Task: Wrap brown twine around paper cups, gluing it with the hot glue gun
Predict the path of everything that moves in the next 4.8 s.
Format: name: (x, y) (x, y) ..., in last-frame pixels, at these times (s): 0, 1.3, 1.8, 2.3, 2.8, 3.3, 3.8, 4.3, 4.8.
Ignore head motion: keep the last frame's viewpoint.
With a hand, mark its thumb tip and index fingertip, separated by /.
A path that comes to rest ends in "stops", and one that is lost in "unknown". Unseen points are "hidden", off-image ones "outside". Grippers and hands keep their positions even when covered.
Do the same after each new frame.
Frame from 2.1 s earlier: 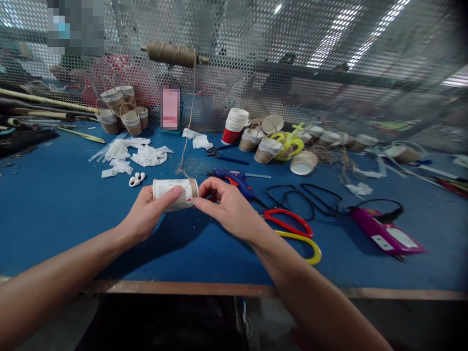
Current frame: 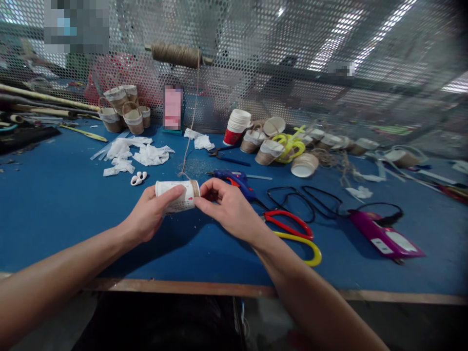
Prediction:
white printed paper cup: (178, 194) (181, 193) (179, 193) (182, 194) (185, 194) (184, 194) (180, 192) (178, 186) (177, 184)
blue hot glue gun: (236, 179) (236, 179) (236, 179) (236, 179) (236, 179) (237, 178) (259, 150) (244, 187) (242, 192)
brown twine strand: (185, 156) (185, 155) (181, 151) (184, 151) (187, 147) (187, 145) (184, 141) stops
left hand: (185, 186)/(190, 186) (188, 194)/(192, 189) (185, 187)/(190, 187) (187, 194)/(190, 193) (187, 193)/(193, 199) (187, 191)/(193, 197) (184, 188)/(187, 197) (186, 189)/(189, 191) (186, 187)/(188, 188)
right hand: (194, 200)/(201, 200) (200, 200)/(206, 199) (200, 205)/(202, 197) (202, 195)/(207, 193) (259, 151)/(257, 163) (239, 180)/(250, 186) (245, 163)/(246, 170) (232, 203)/(226, 202) (235, 209)/(225, 209)

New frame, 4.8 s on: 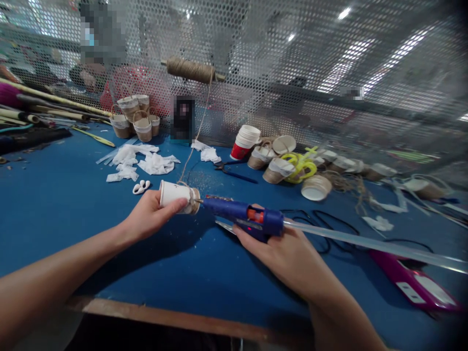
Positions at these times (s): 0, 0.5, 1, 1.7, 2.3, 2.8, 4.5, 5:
white printed paper cup: (179, 198) (180, 197) (181, 199) (182, 201) (182, 200) (182, 202) (185, 205) (183, 201)
blue hot glue gun: (249, 216) (252, 219) (253, 216) (255, 217) (256, 217) (256, 219) (260, 217) (261, 220)
right hand: (239, 233)/(228, 231) (240, 226)/(238, 234) (252, 221)/(238, 232) (253, 230)/(232, 226) (262, 231)/(233, 226) (253, 231)/(231, 226) (256, 228)/(237, 225) (254, 232)/(234, 226)

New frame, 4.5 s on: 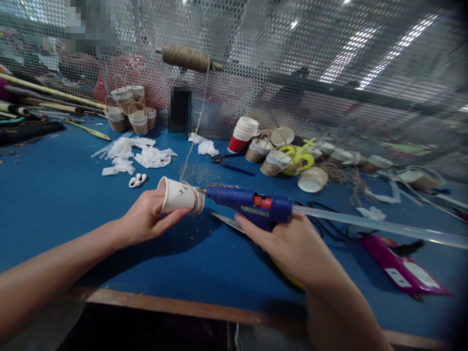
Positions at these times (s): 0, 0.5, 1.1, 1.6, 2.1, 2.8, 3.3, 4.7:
white printed paper cup: (182, 197) (180, 193) (177, 190) (179, 193) (181, 200) (184, 212) (186, 216) (186, 218)
blue hot glue gun: (256, 207) (257, 209) (251, 213) (254, 176) (242, 185) hidden hidden (244, 191)
brown twine strand: (189, 152) (189, 153) (188, 152) (188, 148) (193, 154) (203, 165) (208, 166) (198, 166)
left hand: (184, 211)/(186, 213) (184, 204)/(187, 206) (180, 196)/(184, 197) (181, 204)/(181, 209) unknown
right hand: (252, 218)/(233, 216) (249, 222)/(231, 217) (235, 225)/(237, 229) (243, 180)/(249, 191) (234, 180)/(240, 189) (213, 185)/(207, 193) (208, 196)/(203, 193) (200, 198)/(196, 200)

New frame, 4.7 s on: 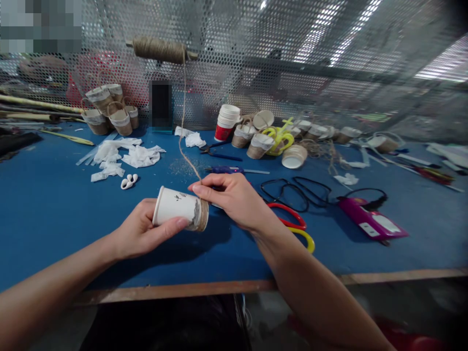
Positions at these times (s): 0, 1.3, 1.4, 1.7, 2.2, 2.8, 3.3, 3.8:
white printed paper cup: (181, 210) (166, 194) (168, 194) (169, 191) (164, 192) (177, 202) stops
brown twine strand: (186, 159) (174, 154) (176, 153) (175, 151) (168, 147) (171, 156) (168, 156) (166, 147)
left hand: (184, 221)/(173, 235) (174, 182)/(177, 188) (174, 183)/(177, 188) (173, 188)/(178, 189) (170, 182)/(172, 185) (186, 213)/(186, 219) (184, 197)/(177, 215) (181, 197)/(180, 210)
right hand: (192, 189)/(189, 192) (180, 205)/(189, 199) (181, 202)/(191, 202) (184, 200)/(194, 201) (185, 206)/(188, 201) (189, 190)/(174, 193) (186, 190)/(168, 189) (239, 150)/(236, 151)

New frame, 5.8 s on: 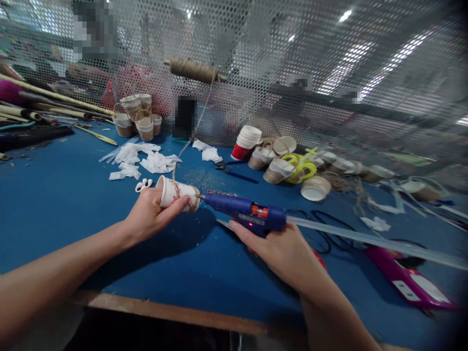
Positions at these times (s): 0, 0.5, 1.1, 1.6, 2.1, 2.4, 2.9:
left hand: (185, 199)/(178, 217) (186, 198)/(173, 215) (185, 198)/(176, 215) (187, 195)/(178, 211) (187, 193)/(181, 210) (188, 193)/(183, 208) (188, 192)/(178, 210)
right hand: (243, 228)/(223, 226) (237, 228)/(225, 224) (240, 229)/(226, 224) (242, 227)/(227, 224) (254, 228)/(230, 226) (251, 227)/(230, 226) (243, 222)/(232, 232)

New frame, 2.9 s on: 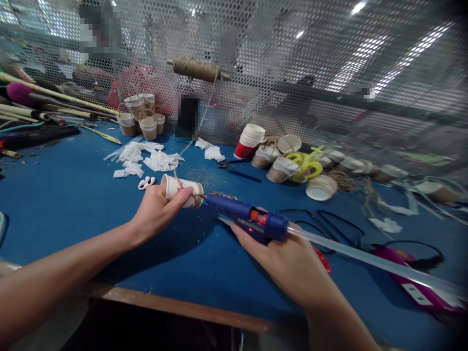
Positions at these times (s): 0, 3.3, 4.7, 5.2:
white printed paper cup: (183, 192) (187, 194) (188, 200) (189, 207)
blue hot glue gun: (252, 218) (265, 219) (265, 179) (251, 191)
brown twine strand: (185, 149) (188, 152) (193, 147) (194, 147)
left hand: (189, 189)/(180, 207) (191, 198)/(181, 214) (193, 206)/(180, 222) (195, 213)/(182, 229)
right hand: (244, 219)/(233, 229) (254, 230)/(237, 228) (253, 187)/(258, 195) (237, 184)/(238, 192)

